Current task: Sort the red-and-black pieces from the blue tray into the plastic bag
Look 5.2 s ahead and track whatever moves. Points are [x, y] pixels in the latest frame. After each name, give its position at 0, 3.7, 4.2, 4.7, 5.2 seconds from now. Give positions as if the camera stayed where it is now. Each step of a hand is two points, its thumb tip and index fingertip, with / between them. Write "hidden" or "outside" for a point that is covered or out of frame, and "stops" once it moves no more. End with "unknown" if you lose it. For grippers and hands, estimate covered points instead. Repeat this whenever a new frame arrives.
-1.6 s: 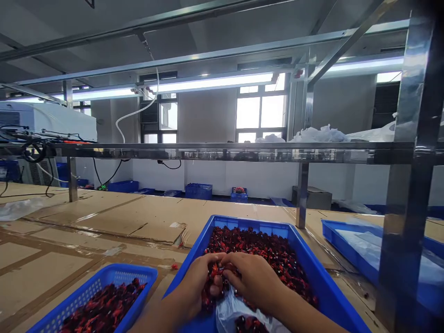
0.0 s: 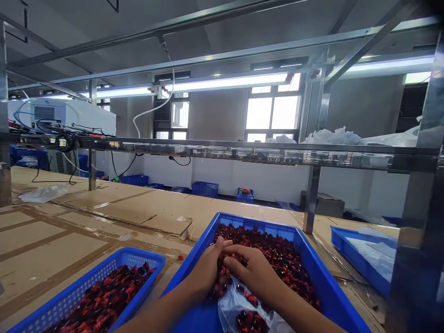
handful of red-and-black pieces: [223, 268] [224, 282] [223, 278] [226, 277] [229, 270]
left hand: [224, 234]/[233, 245] [229, 244]/[233, 273] [233, 259]/[232, 272] [238, 269]/[234, 264] [240, 250]/[235, 252]
right hand: [230, 258]/[221, 253] [224, 295]/[218, 280] [235, 277]/[228, 271] [239, 269]/[231, 266] [241, 263]/[246, 272]

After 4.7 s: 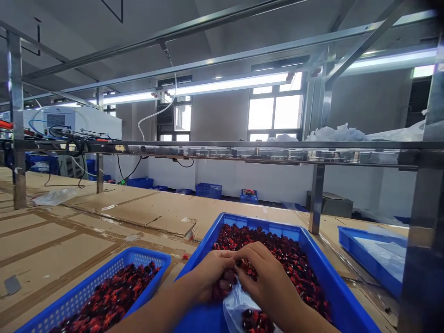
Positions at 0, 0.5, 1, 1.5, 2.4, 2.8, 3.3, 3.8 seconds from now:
handful of red-and-black pieces: [230, 275] [233, 269] [236, 261] [229, 266] [233, 277] [231, 278] [230, 274] [235, 272]
left hand: [242, 267]/[238, 262] [243, 248]/[239, 251] [240, 245]/[239, 243] [220, 229]/[234, 245] [226, 235]/[248, 269] [232, 238]/[242, 278] [236, 263]/[235, 249] [245, 252]/[241, 255]
right hand: [243, 267]/[235, 263] [245, 261]/[250, 270] [241, 264]/[240, 264] [243, 269]/[232, 260] [238, 288]/[229, 274] [238, 276]/[229, 267] [234, 277]/[236, 277] [239, 272]/[242, 277]

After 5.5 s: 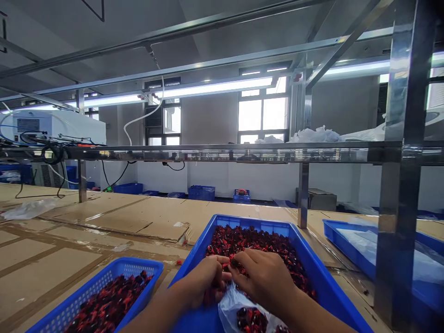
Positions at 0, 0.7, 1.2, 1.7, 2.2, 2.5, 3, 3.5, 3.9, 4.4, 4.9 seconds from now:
handful of red-and-black pieces: [228, 270] [229, 273] [225, 270] [225, 275] [226, 276] [227, 275] [244, 268] [253, 268] [218, 277] [218, 286] [222, 291]
left hand: [231, 273]/[232, 263] [231, 245]/[239, 252] [229, 256]/[233, 261] [229, 257]/[231, 256] [227, 243]/[237, 270] [226, 245]/[238, 279] [240, 266]/[237, 284] [243, 274]/[242, 290] [216, 243]/[227, 252] [221, 249]/[234, 262] [226, 254]/[239, 275]
right hand: [235, 266]/[238, 269] [230, 261]/[230, 269] [230, 269]/[223, 259] [248, 244]/[249, 258] [225, 284]/[220, 291] [229, 273]/[235, 283] [241, 250]/[243, 264] [245, 244]/[247, 262] [223, 281]/[228, 279] [224, 300]/[224, 298] [223, 312]/[223, 306]

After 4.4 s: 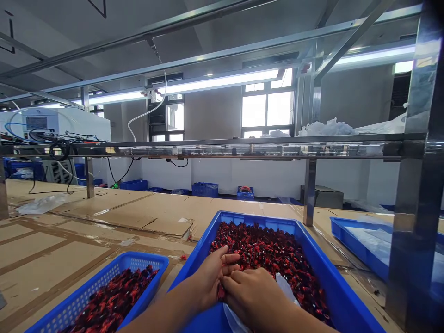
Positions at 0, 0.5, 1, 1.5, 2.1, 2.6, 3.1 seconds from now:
handful of red-and-black pieces: [223, 281] [226, 286] [234, 263] [238, 257] [237, 254] [240, 249] [242, 250]
left hand: [225, 246]/[238, 258] [230, 250]/[244, 272] [238, 242]/[243, 251] [250, 257]/[252, 243] [240, 242]/[243, 235] [241, 247]/[249, 234] [243, 245]/[248, 229]
right hand: [229, 296]/[229, 294] [228, 308]/[228, 302] [238, 267]/[241, 277] [242, 257]/[246, 261] [250, 254]/[241, 248] [249, 250]/[242, 244] [242, 249]/[241, 253]

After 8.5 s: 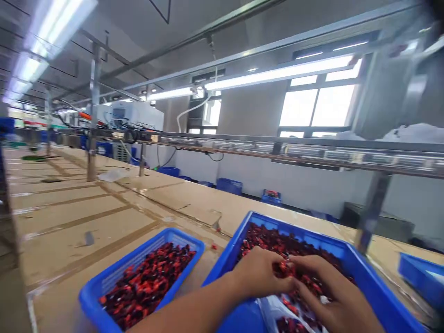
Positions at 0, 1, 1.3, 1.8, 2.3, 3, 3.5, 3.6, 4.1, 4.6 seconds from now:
handful of red-and-black pieces: [284, 269] [288, 264] [285, 260] [286, 263] [283, 264] [285, 268] [288, 288] [291, 289] [287, 274] [289, 273]
left hand: [301, 288]/[292, 285] [292, 272]/[284, 279] [293, 267]/[286, 276] [294, 274]/[283, 279] [295, 272]/[279, 276] [297, 281]/[290, 286] [294, 303]/[293, 306] [294, 305]/[293, 307] [299, 287]/[296, 286] [298, 285]/[298, 286]

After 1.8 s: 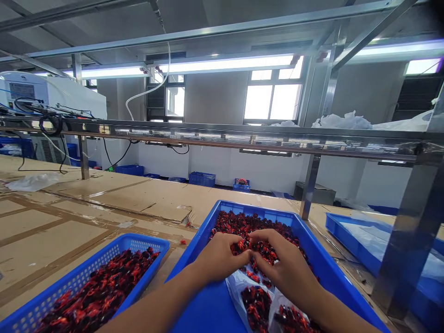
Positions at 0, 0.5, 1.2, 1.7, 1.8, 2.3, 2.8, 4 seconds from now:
handful of red-and-black pieces: [241, 244] [239, 246] [241, 249] [244, 266] [245, 267] [241, 254] [242, 253] [243, 259]
left hand: [248, 253]/[240, 260] [249, 251]/[235, 258] [250, 257]/[245, 263] [248, 278]/[248, 280] [248, 279]/[248, 281] [251, 263]/[250, 262] [251, 261]/[251, 262] [260, 247]/[248, 262]
right hand: [257, 250]/[251, 239] [265, 246]/[262, 242] [264, 255]/[247, 248] [254, 270]/[250, 269] [257, 272]/[253, 267] [259, 263]/[246, 254] [259, 257]/[249, 248] [252, 257]/[252, 251]

